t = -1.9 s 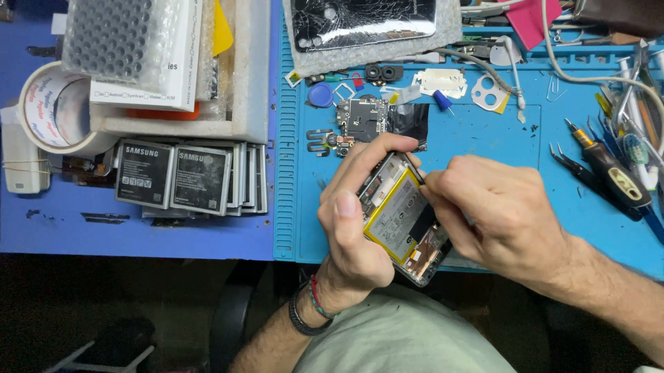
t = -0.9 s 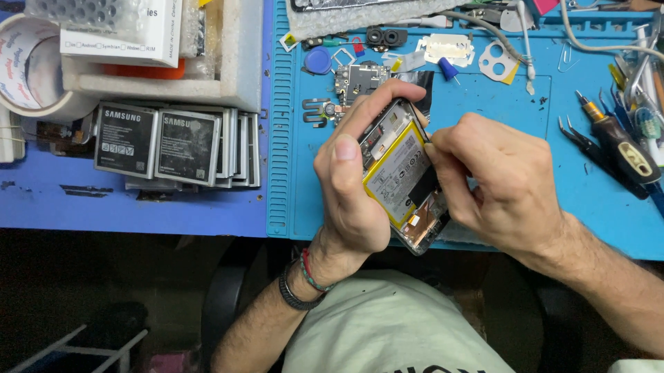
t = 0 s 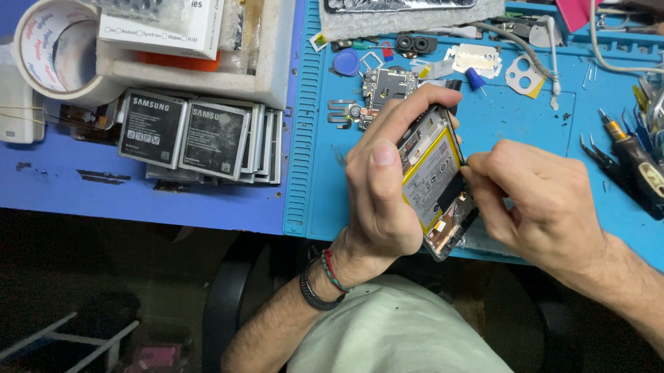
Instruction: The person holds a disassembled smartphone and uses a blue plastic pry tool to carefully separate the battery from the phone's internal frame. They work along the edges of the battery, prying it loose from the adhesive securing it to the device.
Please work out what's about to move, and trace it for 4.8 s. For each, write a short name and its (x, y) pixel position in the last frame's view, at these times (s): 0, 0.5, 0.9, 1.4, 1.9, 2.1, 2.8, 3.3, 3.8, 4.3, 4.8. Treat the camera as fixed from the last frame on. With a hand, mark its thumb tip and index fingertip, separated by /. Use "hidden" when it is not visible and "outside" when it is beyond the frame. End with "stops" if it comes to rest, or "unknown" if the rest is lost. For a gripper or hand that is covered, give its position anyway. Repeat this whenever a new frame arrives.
opened smartphone with yellow-edged battery: (436, 182) (435, 182) (437, 183) (459, 170) (494, 149) (495, 146) (493, 146) (486, 147) (464, 150) (466, 159) (456, 181)
thin dark blue plastic pry strip: hidden hidden hidden hidden (553, 134) (552, 134) (584, 149) (561, 137) (537, 123) (560, 130) (537, 151)
left hand: (381, 146)/(454, 105) (384, 145)/(457, 108) (385, 146)/(455, 105) (411, 114)/(475, 79) (503, 47)/(564, 79) (500, 51)/(563, 84) (497, 47)/(552, 59) (493, 46)/(543, 59) (445, 50)/(520, 65) (478, 81)/(516, 70) (447, 93)/(501, 105)
right hand: (475, 169)/(475, 178) (468, 147)/(471, 159) (464, 133)/(473, 148) (478, 124)/(482, 125) (534, 116)/(542, 134) (530, 111)/(534, 130) (584, 227)/outside (517, 101)/(534, 97) (501, 110)/(513, 115) (518, 105)/(526, 127) (496, 136)/(511, 157)

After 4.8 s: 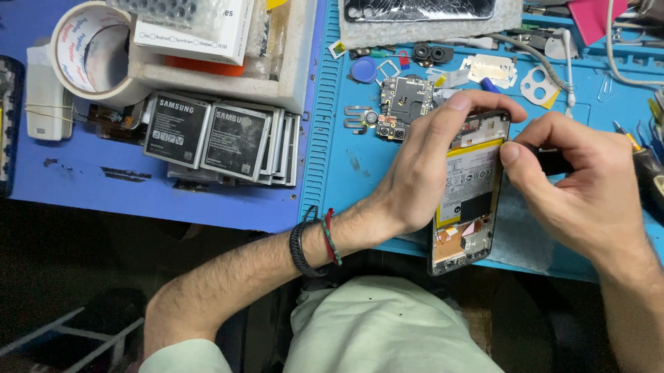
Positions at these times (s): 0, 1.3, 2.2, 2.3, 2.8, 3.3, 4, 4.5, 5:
opened smartphone with yellow-edged battery: (469, 189) (458, 175) (458, 178) stops
thin dark blue plastic pry strip: (550, 162) (531, 147) (521, 206) (523, 207) (523, 182) (525, 162) (519, 219) (535, 211) (524, 185)
left hand: (463, 103)/(516, 115) (446, 102)/(498, 105) (440, 107)/(498, 109) (447, 112)/(498, 110) (454, 112)/(498, 114) (455, 116)/(495, 108) (437, 107)/(497, 115) (447, 105)/(498, 113) (449, 106)/(499, 119)
right hand: (509, 145)/(523, 166) (495, 129)/(503, 139) (486, 189)/(495, 202) (486, 192)/(496, 205) (491, 153)/(496, 169) (488, 137)/(498, 155) (486, 195)/(498, 217) (495, 198)/(499, 208) (496, 163)/(501, 177)

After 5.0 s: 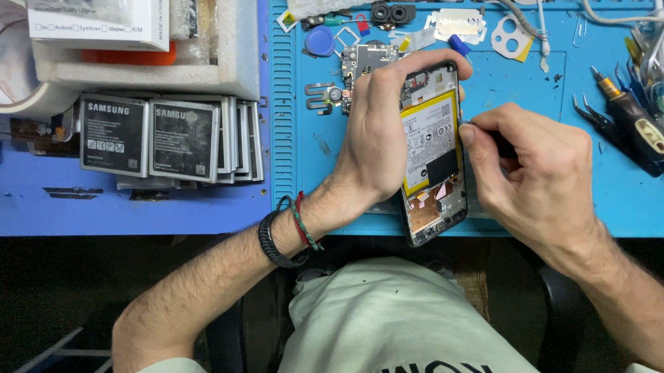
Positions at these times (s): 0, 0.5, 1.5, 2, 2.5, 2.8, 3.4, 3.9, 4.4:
opened smartphone with yellow-edged battery: (432, 152) (432, 154) (435, 157) (439, 154) (437, 157) (431, 151) (468, 100) (524, 87) (429, 95)
thin dark blue plastic pry strip: (502, 146) (494, 119) (502, 174) (510, 172) (518, 175) (599, 168) (587, 233) (645, 63) (631, 33)
left hand: (411, 68)/(468, 77) (420, 74)/(467, 80) (407, 73)/(467, 72) (419, 74)/(472, 73) (406, 71)/(473, 76) (411, 68)/(458, 63) (402, 84)/outside (396, 118)/(468, 98) (323, 20)/(498, 41)
right hand: (471, 125)/(477, 141) (469, 97)/(474, 114) (468, 164)/(478, 180) (482, 151)/(483, 168) (486, 155)/(486, 162) (566, 149)/(576, 154) (593, 213)/(573, 227) outside/(639, 8) outside

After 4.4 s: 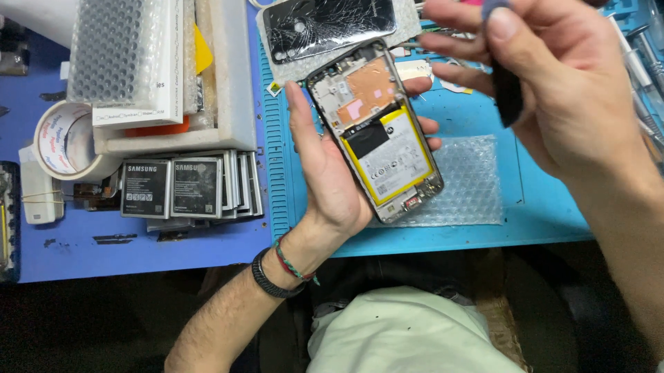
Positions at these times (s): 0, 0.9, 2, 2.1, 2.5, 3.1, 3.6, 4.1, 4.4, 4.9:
opened smartphone with yellow-edged battery: (376, 133) (358, 143) (356, 142) (356, 143) (354, 145) (354, 147) (357, 150) stops
thin dark blue plastic pry strip: (503, 73) (455, 153) (419, 153) (419, 154) (419, 154) (410, 143) (402, 134) (415, 144) hidden hidden
left hand: (287, 91)/(421, 87) (292, 116)/(329, 84) (305, 123)/(346, 89) (306, 124)/(346, 89) (305, 120)/(348, 92) (303, 119)/(349, 92) (306, 121)/(349, 94) (309, 119)/(353, 94) (309, 121)/(352, 97) (307, 125)/(352, 98)
right hand: (496, 17)/(471, 31) (433, 142)/(440, 149) (420, 148)/(430, 151) (418, 154)/(433, 155) (420, 153)/(437, 160) (414, 145)/(437, 157) (408, 140)/(430, 149) (410, 148)/(438, 149) (410, 141)/(433, 156) (405, 127)/(419, 142)

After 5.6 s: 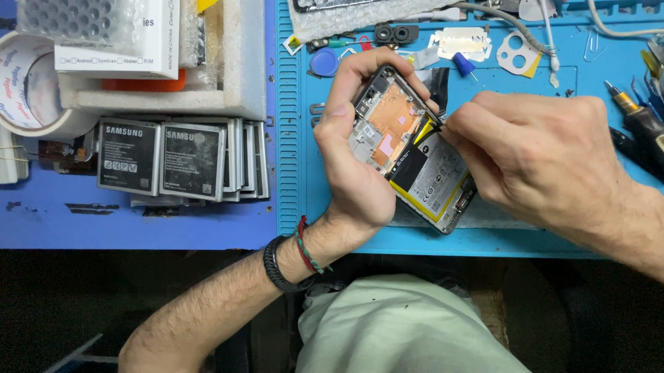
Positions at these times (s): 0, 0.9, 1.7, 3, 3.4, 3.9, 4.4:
opened smartphone with yellow-edged battery: (412, 151) (414, 151) (424, 152) (424, 157) (426, 155) (431, 162) (434, 157)
thin dark blue plastic pry strip: hidden hidden (514, 138) hidden hidden hidden (560, 160)
left hand: (348, 104)/(404, 72) (356, 98)/(415, 77) (365, 92)/(423, 67) (367, 97)/(419, 76) (368, 94)/(422, 78) (372, 97)/(425, 82) (378, 90)/(431, 76)
right hand: (453, 128)/(473, 141) (477, 151)/(493, 169) (473, 126)/(489, 126) (471, 139)/(475, 150) (475, 159)/(488, 169) (468, 147)/(483, 153) (526, 144)/(506, 127)

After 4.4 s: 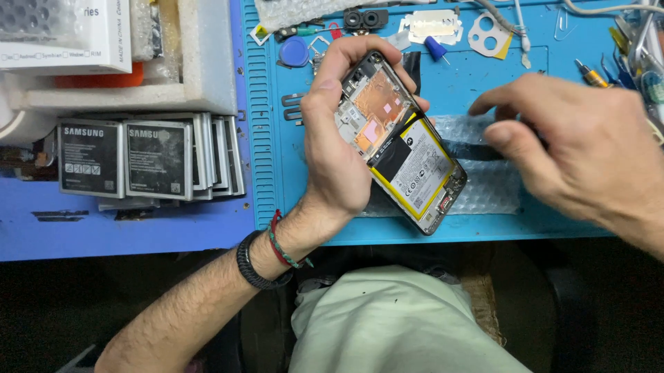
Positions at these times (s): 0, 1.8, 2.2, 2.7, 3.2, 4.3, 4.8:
opened smartphone with yellow-edged battery: (399, 143) (387, 137) (386, 139) (386, 139) (388, 135) (388, 139) (401, 139)
clear plastic dispenser bottle: hidden (589, 271) (514, 191) (511, 192) (496, 192) hidden hidden
left hand: (336, 76)/(391, 61) (296, 43)/(365, 42) (286, 40)/(366, 46) (286, 38)/(365, 47) (284, 39)/(363, 42) (317, 41)/(391, 40) (317, 27)/(410, 36)
right hand: (494, 126)/(476, 111) (560, 288)/(547, 182) (503, 212)/(497, 152) (501, 214)/(495, 149) (493, 215)/(476, 148) unknown

